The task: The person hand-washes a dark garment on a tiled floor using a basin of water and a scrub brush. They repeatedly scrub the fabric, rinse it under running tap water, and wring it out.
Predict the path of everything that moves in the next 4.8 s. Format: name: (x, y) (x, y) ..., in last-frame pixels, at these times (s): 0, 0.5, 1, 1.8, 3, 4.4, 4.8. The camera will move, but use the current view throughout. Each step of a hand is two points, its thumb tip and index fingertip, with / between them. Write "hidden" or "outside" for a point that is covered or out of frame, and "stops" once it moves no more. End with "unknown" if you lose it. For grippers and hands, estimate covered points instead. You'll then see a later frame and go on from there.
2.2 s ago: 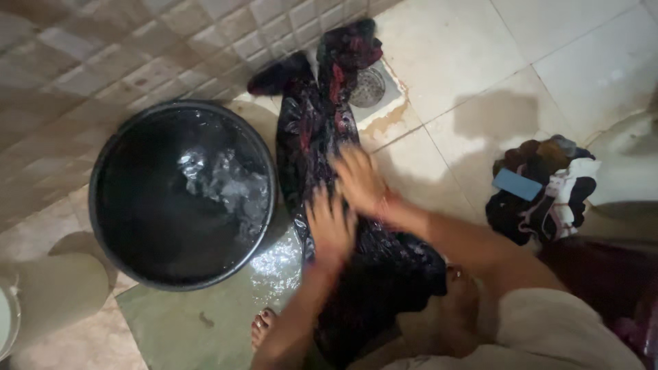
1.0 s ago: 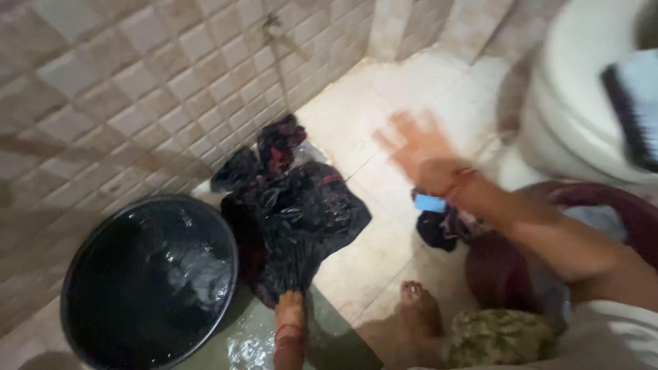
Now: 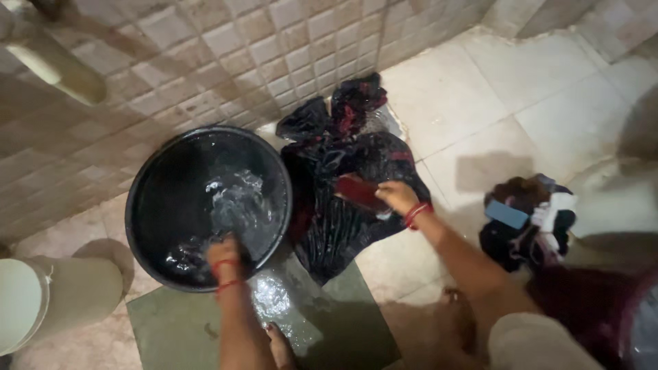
black trousers with red stripes: (339, 175) (339, 175) (345, 175) (355, 180) (357, 179) (347, 169) (352, 178)
dark red scrub brush: (361, 193) (351, 189) (338, 216) (327, 240) (405, 193) (396, 159) (357, 206)
left hand: (230, 229)/(226, 238) (275, 227)/(273, 230) (327, 274)/(316, 259) (327, 275)/(316, 254) (325, 269)/(314, 247) (314, 244)/(298, 229) (313, 249)/(296, 233)
right hand: (374, 191)/(379, 177) (352, 210)/(357, 177) (338, 232)/(342, 214) (345, 230)/(349, 207) (397, 207)/(406, 180) (396, 187)/(416, 158) (361, 224)/(370, 193)

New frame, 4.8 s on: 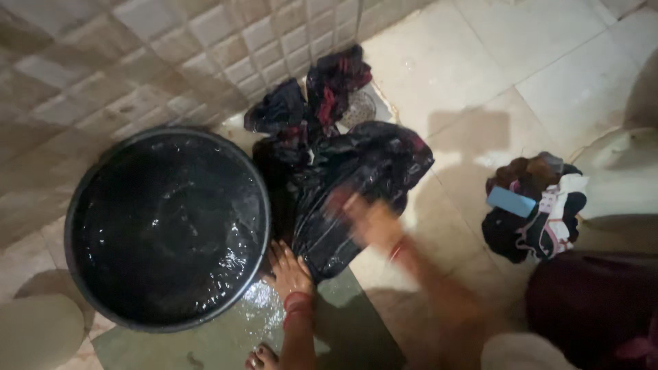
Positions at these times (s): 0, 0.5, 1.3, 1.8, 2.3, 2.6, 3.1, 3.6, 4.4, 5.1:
black trousers with red stripes: (339, 175) (335, 168) (339, 167) (339, 171) (337, 170) (339, 166) (341, 175) (317, 211) (315, 214) (317, 208)
dark red scrub brush: (347, 206) (350, 193) (337, 210) (324, 227) (328, 221) (411, 150) (476, 170) (471, 180) (466, 176) (335, 230)
left hand: (300, 256)/(282, 240) (300, 251)/(280, 237) (300, 249)/(280, 235) (300, 251)/(281, 237) (299, 254)/(281, 237) (299, 254)/(283, 237) (332, 250)/(323, 238) (270, 325)/(258, 311) (358, 255)/(352, 227) (330, 305)/(341, 278)
right hand: (352, 227)/(360, 192) (357, 220)/(364, 186) (346, 224)/(353, 193) (349, 221)/(355, 188) (341, 232)/(340, 202) (391, 179)/(408, 148) (452, 180)/(486, 162) (433, 182)/(459, 163) (447, 182)/(462, 156) (348, 245)/(347, 224)

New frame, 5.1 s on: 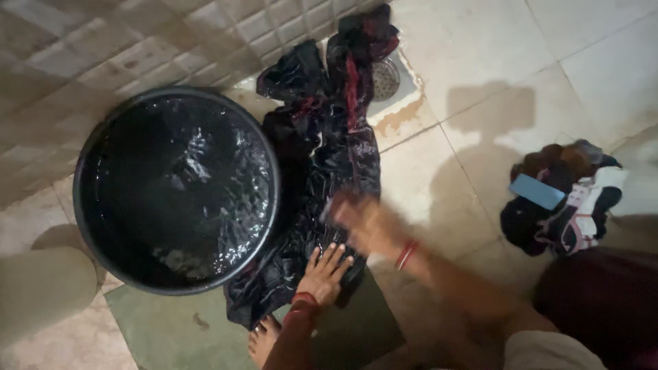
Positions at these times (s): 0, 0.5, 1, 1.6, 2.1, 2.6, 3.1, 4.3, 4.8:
black trousers with red stripes: (329, 185) (326, 187) (326, 185) (328, 180) (323, 196) (325, 214) (330, 232) (329, 219) (326, 214)
dark red scrub brush: (347, 211) (329, 232) (320, 233) (325, 230) (355, 138) (368, 200) (372, 207) (345, 214) (347, 240)
left hand: (336, 284)/(349, 258) (336, 292)/(346, 261) (336, 290)/(347, 261) (336, 294)/(346, 263) (334, 291)/(345, 263) (343, 278)/(343, 264) (353, 258)/(347, 236) (325, 269)/(309, 246) (327, 270)/(310, 245)
right hand: (358, 226)/(359, 206) (325, 219)/(323, 210) (321, 219)/(318, 212) (323, 215)/(320, 204) (355, 164)/(345, 132) (371, 225)/(360, 194) (373, 229)/(360, 200) (350, 205)/(339, 180) (339, 230)/(353, 221)

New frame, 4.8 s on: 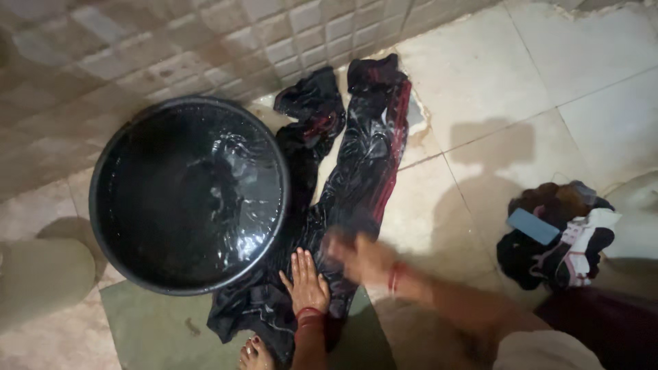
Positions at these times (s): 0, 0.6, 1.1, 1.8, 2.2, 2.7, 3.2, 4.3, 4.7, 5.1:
black trousers with red stripes: (324, 221) (325, 214) (324, 211) (315, 242) (316, 243) (313, 231) (304, 251) (302, 251) (305, 252) (308, 257)
dark red scrub brush: (343, 247) (346, 230) (380, 140) (372, 125) (370, 119) (376, 136) (347, 232) (355, 186) (432, 163) (455, 191)
left hand: (320, 277)/(305, 251) (320, 273)/(305, 248) (374, 210)/(365, 189) (336, 291)/(326, 285) (336, 294)/(327, 288) (345, 281)/(348, 253) (344, 292)/(341, 276) (343, 293)/(340, 277) (344, 294)/(341, 279) (324, 331)/(323, 314)
right hand: (337, 236)/(350, 229) (342, 242)/(338, 232) (375, 167)/(368, 136) (365, 156)/(360, 127) (365, 147)/(362, 117) (377, 160)/(369, 135) (351, 253)/(331, 233) (362, 215)/(338, 192) (410, 171)/(422, 139) (357, 152)/(356, 145)

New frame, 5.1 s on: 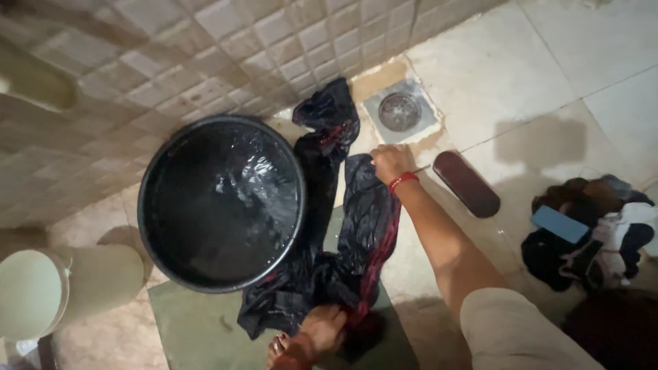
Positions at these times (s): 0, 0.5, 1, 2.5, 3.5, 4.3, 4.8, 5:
black trousers with red stripes: (329, 262) (326, 272) (332, 255) (338, 245) (335, 253) (327, 251) (324, 259) (328, 257)
dark red scrub brush: (467, 184) (467, 184) (467, 184) (450, 175) (401, 151) (391, 179) (367, 213) (383, 169)
left hand: (345, 336)/(344, 319) (353, 307)/(345, 301) (341, 272)/(338, 271) (339, 258)/(337, 258) (349, 294)/(341, 298) (380, 257)/(376, 252) (371, 291)/(368, 281) (373, 291)/(370, 280)
right hand: (374, 161)/(373, 155) (418, 130)/(413, 133) (460, 102)/(450, 113) (452, 194)/(454, 152) (405, 159)/(398, 141) (387, 203)/(383, 172) (364, 215)/(369, 205) (377, 195)/(367, 173)

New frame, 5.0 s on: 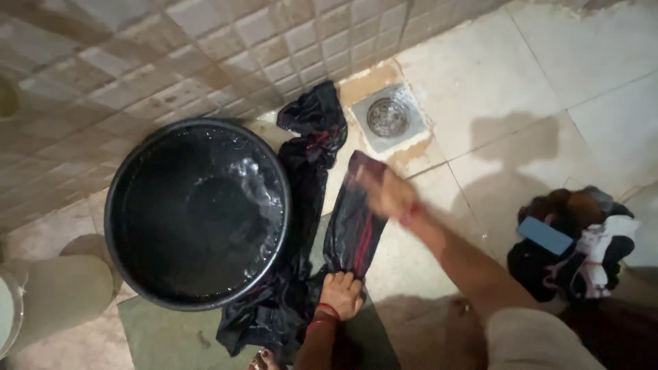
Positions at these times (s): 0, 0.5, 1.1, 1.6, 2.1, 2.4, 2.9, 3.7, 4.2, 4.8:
black trousers with red stripes: (314, 267) (315, 270) (325, 281) (342, 264) (343, 261) (348, 244) (334, 241) (330, 255) (337, 242) (346, 239)
dark red scrub brush: (370, 180) (372, 169) (436, 190) (436, 190) (436, 190) (441, 200) (287, 273) (353, 164) (372, 161) (340, 207)
left hand: (359, 301)/(356, 290) (361, 299)/(358, 289) (326, 246)/(325, 249) (369, 313)/(367, 311) (340, 279)/(343, 256) (343, 216)/(340, 192) (294, 282)/(278, 269) (296, 283)/(281, 272) (331, 294)/(319, 263) (349, 272)/(341, 263)
right hand: (363, 204)/(353, 182) (370, 193)/(366, 164) (363, 213)/(360, 197) (350, 188)/(352, 185) (373, 108)/(370, 103) (441, 176)/(456, 147) (298, 278)/(288, 250) (365, 171)/(371, 143) (380, 176)/(384, 143) (341, 232)/(335, 202)

